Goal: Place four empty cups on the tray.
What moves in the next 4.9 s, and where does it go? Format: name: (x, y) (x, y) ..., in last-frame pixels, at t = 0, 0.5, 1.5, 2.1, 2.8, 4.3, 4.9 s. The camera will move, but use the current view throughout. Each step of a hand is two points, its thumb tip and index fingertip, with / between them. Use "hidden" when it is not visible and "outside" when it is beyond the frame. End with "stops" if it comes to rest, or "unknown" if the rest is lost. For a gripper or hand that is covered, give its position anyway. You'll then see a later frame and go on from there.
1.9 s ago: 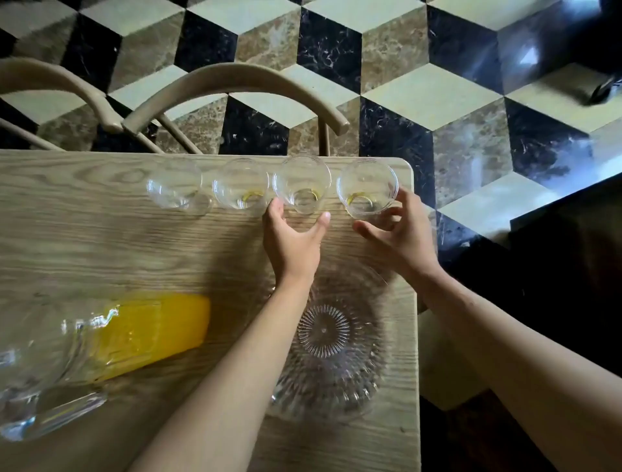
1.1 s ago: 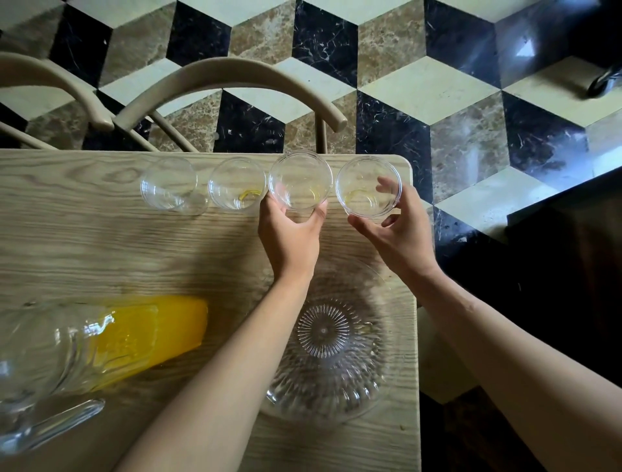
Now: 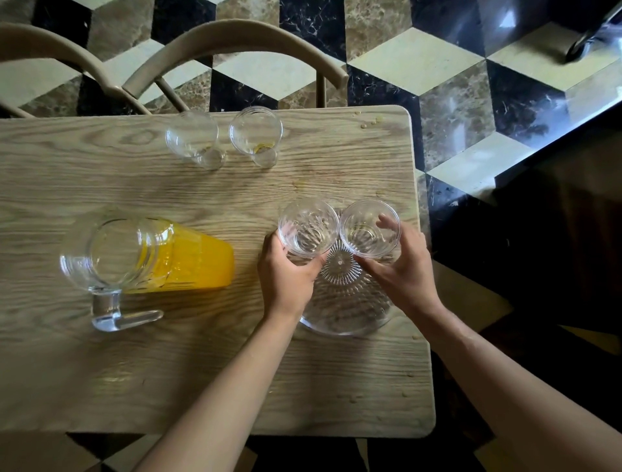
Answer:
clear plastic cup: (258, 134) (258, 134) (258, 134) (258, 134) (258, 134) (254, 110) (325, 75)
clear plastic cup: (194, 137) (194, 137) (194, 137) (194, 137) (194, 137) (175, 111) (146, 62)
left hand: (329, 250)/(292, 226) (333, 257)/(297, 229) (324, 292)/(256, 245) (252, 230)/(121, 145) (163, 155)/(109, 95) (190, 146)/(157, 93) (187, 155)/(104, 34)
right hand: (356, 256)/(379, 219) (361, 259)/(384, 220) (368, 284)/(425, 210) (278, 221)/(329, 85) (246, 137)/(289, 66) (267, 156)/(260, 100) (318, 172)/(321, 53)

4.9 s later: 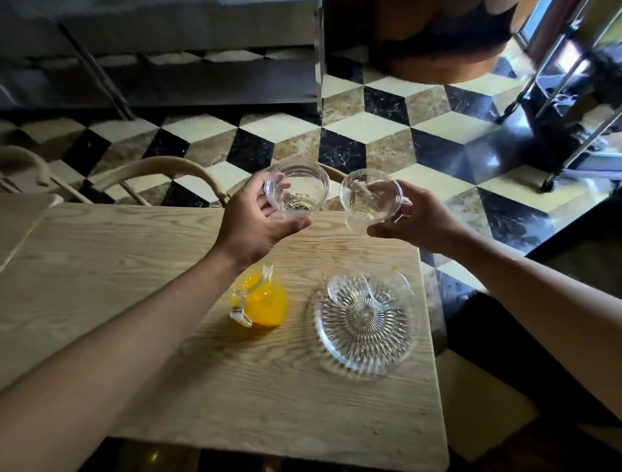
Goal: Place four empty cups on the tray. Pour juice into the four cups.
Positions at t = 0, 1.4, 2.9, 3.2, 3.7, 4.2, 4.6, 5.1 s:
clear plastic cup: (369, 199) (391, 333) (390, 328) stops
clear plastic cup: (297, 190) (343, 331) (346, 325) stops
glass pitcher of orange juice: (259, 296) (259, 296) (259, 296) (259, 296) (259, 296) (259, 296) (258, 281) (254, 282)
left hand: (309, 224)/(284, 180) (352, 362)/(333, 321) (349, 380)/(310, 338) (322, 391)/(278, 350) (254, 372)/(219, 341) (254, 319)/(244, 277) (259, 320)/(265, 283) (259, 318)/(262, 284)
right hand: (365, 234)/(366, 190) (386, 359)/(396, 322) (404, 382)/(433, 330) (385, 383)/(405, 328) (287, 349)/(298, 313) (249, 321)/(252, 313) (244, 315)/(247, 307) (246, 317)/(245, 315)

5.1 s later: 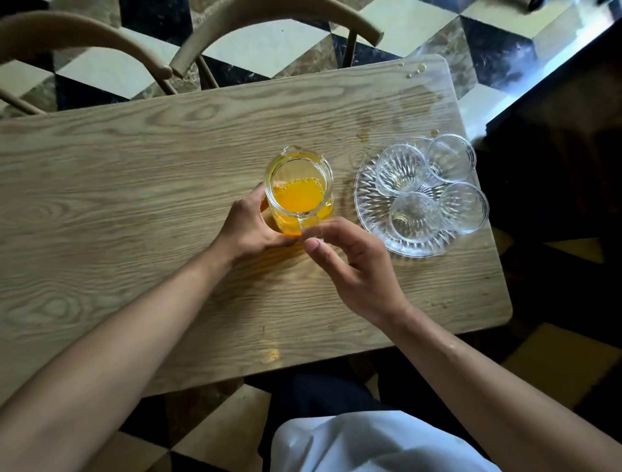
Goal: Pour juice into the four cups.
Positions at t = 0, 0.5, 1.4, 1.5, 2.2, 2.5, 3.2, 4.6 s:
glass pitcher of orange juice: (299, 193) (316, 223) (535, 312) (561, 308) (591, 250) (589, 237) (563, 227) (550, 231)
left hand: (308, 236)/(287, 193) (332, 263)/(291, 224) (507, 325)/(443, 291) (538, 325)/(468, 288) (572, 285)/(509, 247) (570, 271)/(509, 240) (566, 255)/(508, 238) (597, 250)/(521, 251)
right hand: (310, 242)/(306, 239) (348, 265)/(339, 272) (607, 325)/(620, 363) outside outside outside (606, 203)/(603, 227) (554, 187)/(549, 212)

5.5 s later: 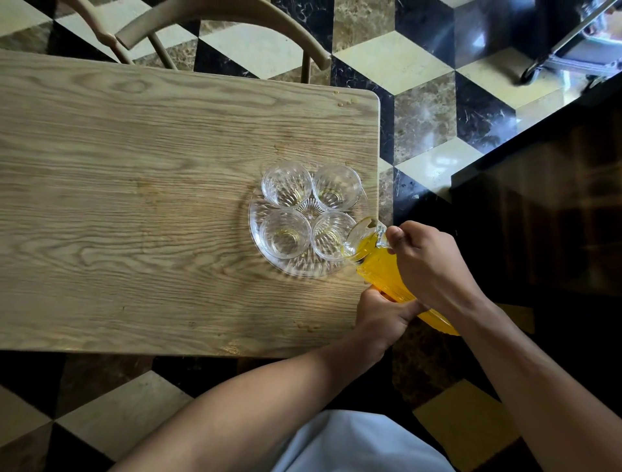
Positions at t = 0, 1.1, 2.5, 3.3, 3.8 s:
glass pitcher of orange juice: (397, 273) (397, 272) (401, 275) (402, 270) (405, 250)
left hand: (440, 303)/(405, 302) (439, 299)/(410, 299) (444, 300)/(413, 301) (438, 300)/(407, 297) (451, 279)/(405, 272)
right hand: (389, 221)/(392, 248) (386, 214)/(387, 239) (385, 213)/(389, 243) (388, 210)/(391, 239) (404, 190)/(404, 221)

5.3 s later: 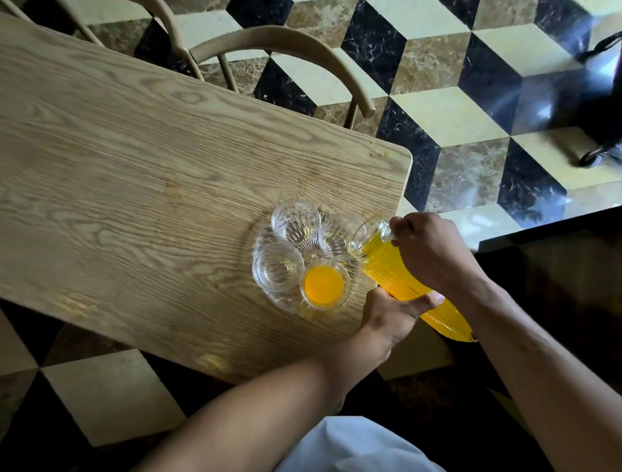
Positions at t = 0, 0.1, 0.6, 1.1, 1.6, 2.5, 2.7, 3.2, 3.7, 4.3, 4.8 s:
glass pitcher of orange juice: (406, 277) (407, 277) (405, 280) (404, 278) (402, 276) (403, 277) (400, 274) (397, 267) (374, 259) (369, 258) (359, 255)
left hand: (454, 298)/(404, 301) (454, 298)/(406, 305) (451, 300)/(410, 312) (448, 294)/(414, 304) (445, 292)/(417, 307) (451, 296)/(414, 310) (449, 294)/(409, 309) (438, 288)/(397, 297) (415, 275)/(364, 290) (403, 265)/(364, 293) (393, 257)/(362, 286)
right hand: (398, 218)/(400, 243) (395, 215)/(398, 244) (392, 222)/(395, 247) (389, 218)/(397, 243) (387, 217)/(396, 236) (388, 215)/(394, 241) (385, 209)/(389, 238) (383, 198)/(383, 230) (352, 193)/(358, 217) (336, 186)/(345, 215) (327, 184)/(337, 213)

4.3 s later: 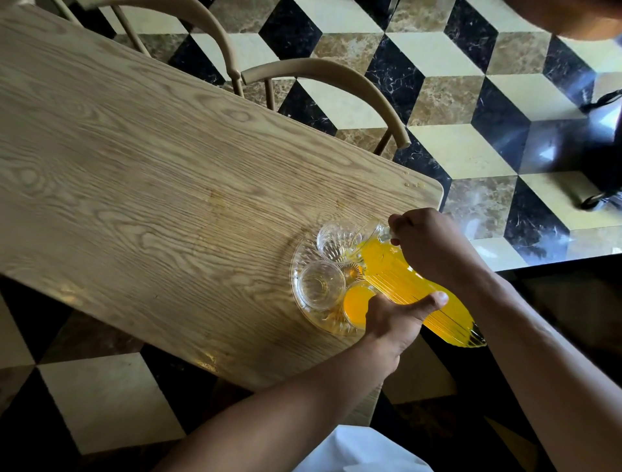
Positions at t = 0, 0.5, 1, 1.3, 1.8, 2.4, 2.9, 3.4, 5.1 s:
glass pitcher of orange juice: (414, 284) (408, 281) (407, 280) (407, 281) (408, 282) (411, 283) (412, 285) (414, 286) (383, 337)
left hand: (451, 294)/(397, 316) (445, 286)/(402, 310) (445, 284)/(410, 311) (446, 285)/(410, 311) (452, 285)/(414, 310) (459, 293)/(425, 306) (462, 294)/(428, 307) (456, 297)/(407, 320) unknown
right hand: (392, 215)/(396, 242) (383, 212)/(388, 240) (379, 210)/(385, 237) (380, 208)/(385, 236) (380, 209)/(386, 237) (383, 212)/(391, 238) (385, 209)/(391, 238) (400, 216)/(402, 241) (363, 266)/(367, 290)

